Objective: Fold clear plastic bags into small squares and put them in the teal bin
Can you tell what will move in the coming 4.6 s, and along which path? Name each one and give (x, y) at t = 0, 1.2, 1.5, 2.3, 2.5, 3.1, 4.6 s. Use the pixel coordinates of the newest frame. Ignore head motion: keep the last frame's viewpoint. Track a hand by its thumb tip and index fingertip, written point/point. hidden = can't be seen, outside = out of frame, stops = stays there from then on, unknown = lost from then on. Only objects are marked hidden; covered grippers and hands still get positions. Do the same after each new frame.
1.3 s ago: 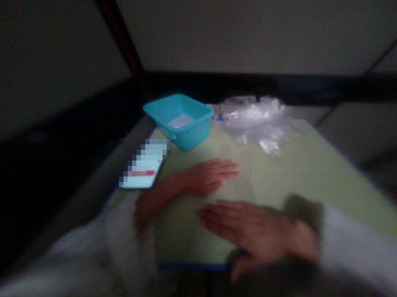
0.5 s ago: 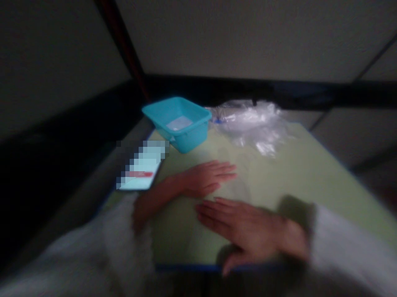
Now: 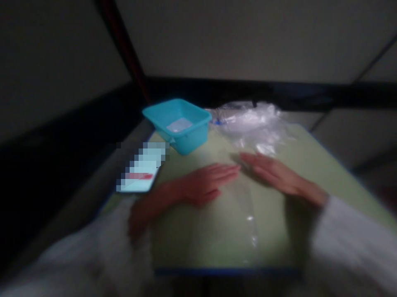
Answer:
clear plastic bag: (225, 206) (225, 196) (227, 196) (227, 192) (227, 193) (228, 188) (226, 188)
left hand: (225, 197)/(240, 177) (246, 272)/(267, 245) (247, 270)/(271, 245) (245, 267)/(266, 239) (246, 267)/(266, 238) (242, 260)/(265, 232) (238, 266)/(267, 235)
right hand: (252, 172)/(237, 158) (245, 171)/(236, 155) (247, 171)/(237, 154) (228, 166)/(219, 153) (228, 162)/(220, 150) (228, 160)/(220, 148) (217, 159)/(207, 150)

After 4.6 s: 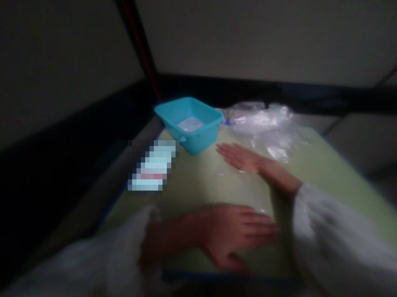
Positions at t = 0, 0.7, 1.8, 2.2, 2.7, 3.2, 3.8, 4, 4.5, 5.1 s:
clear plastic bag: (236, 191) (237, 193) (240, 197) (240, 197) (240, 195) (240, 197) (240, 202) (240, 194) (240, 199) (238, 201)
left hand: (249, 272)/(279, 243) (254, 279)/(279, 242) outside/(283, 258) outside/(289, 265) (253, 264)/(272, 228) outside/(283, 254) (223, 178)/(234, 164) (220, 186)/(233, 170) (220, 192)/(232, 170) (216, 192)/(223, 166)
right hand: (226, 160)/(216, 150) (228, 194)/(211, 181) unknown

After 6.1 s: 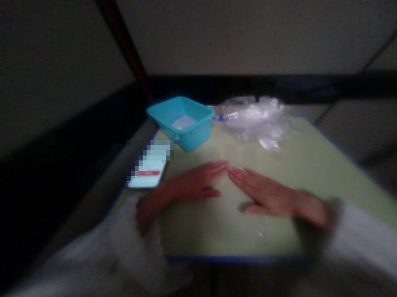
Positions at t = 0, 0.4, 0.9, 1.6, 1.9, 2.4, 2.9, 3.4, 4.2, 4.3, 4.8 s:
clear plastic bag: (233, 193) (232, 194) (233, 194) (233, 195) (233, 195) (232, 196) (231, 195) (232, 194) (233, 191) (233, 190) (233, 183)
left hand: (219, 197)/(230, 171) (211, 189)/(218, 163) unknown
right hand: (244, 216)/(230, 177) (256, 186)/(245, 159) (255, 175)/(247, 153) (253, 193)/(250, 194) (260, 221)/(262, 226) (270, 250)/(271, 246) (270, 248)/(274, 255) (273, 248)/(277, 257) (282, 230)/(270, 241) (282, 230)/(274, 240) (267, 195)/(269, 193)

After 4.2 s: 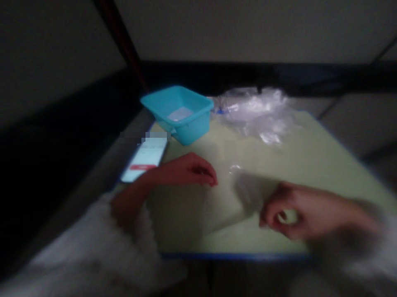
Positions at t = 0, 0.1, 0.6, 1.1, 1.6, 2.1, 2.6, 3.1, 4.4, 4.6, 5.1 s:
clear plastic bag: (231, 186) (232, 186) (232, 178) (233, 173) (234, 166) (233, 159) (230, 161) (230, 161) stops
left hand: (214, 183)/(216, 187) (212, 173)/(215, 177) (213, 163)/(213, 178) (214, 190)/(220, 178) (219, 161)/(214, 161) (218, 145)/(212, 147) (210, 147)/(199, 130) (215, 158)/(208, 134) (209, 170)/(207, 147) (209, 170)/(208, 148) (209, 173)/(207, 154)
right hand: (280, 227)/(268, 238) (281, 227)/(272, 238) (267, 191)/(269, 189) (259, 166)/(265, 167) (257, 151)/(261, 154) (255, 168)/(257, 141) (252, 167)/(255, 150) (254, 162)/(247, 157) (252, 168)/(257, 155) (251, 174)/(255, 158) (250, 173)/(255, 160)

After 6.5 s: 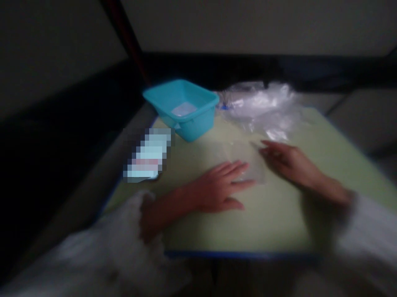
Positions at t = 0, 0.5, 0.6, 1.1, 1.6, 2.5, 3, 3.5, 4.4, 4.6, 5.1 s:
right hand: (268, 160)/(259, 143) (256, 151)/(261, 136) (257, 152)/(261, 136) (255, 148)/(263, 132) (253, 140)/(265, 122) (270, 156)/(261, 142) (270, 157)/(260, 143) (266, 160)/(255, 147) (265, 160)/(254, 148) (266, 159)/(256, 147) (240, 169)/(235, 149)

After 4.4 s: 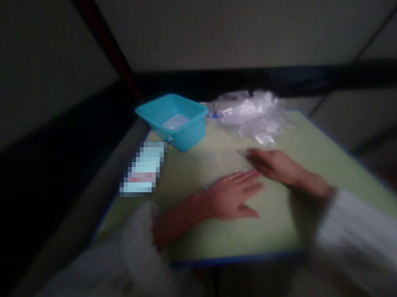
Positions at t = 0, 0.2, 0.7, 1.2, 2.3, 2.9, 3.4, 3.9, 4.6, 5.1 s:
clear plastic bag: (228, 167) (228, 167) (226, 169) (228, 169) (231, 168) (232, 169) (232, 166) (234, 162) (246, 180) (235, 179)
left hand: (258, 219)/(263, 186) (258, 223)/(266, 188) (220, 177)/(220, 157) (222, 185)/(221, 158) (218, 194)/(215, 184) (219, 193)/(215, 184) (219, 192)/(216, 183) (215, 180)/(215, 179) (213, 159)/(208, 164) (220, 180)/(213, 164)
right hand: (256, 163)/(245, 153) (257, 162)/(247, 151) (234, 174)/(228, 156) (236, 185)/(233, 158) (259, 184)/(264, 189) (261, 182)/(265, 189) (260, 179)/(260, 180) (263, 167)/(257, 167) (272, 157)/(276, 162) (254, 159)/(259, 162)

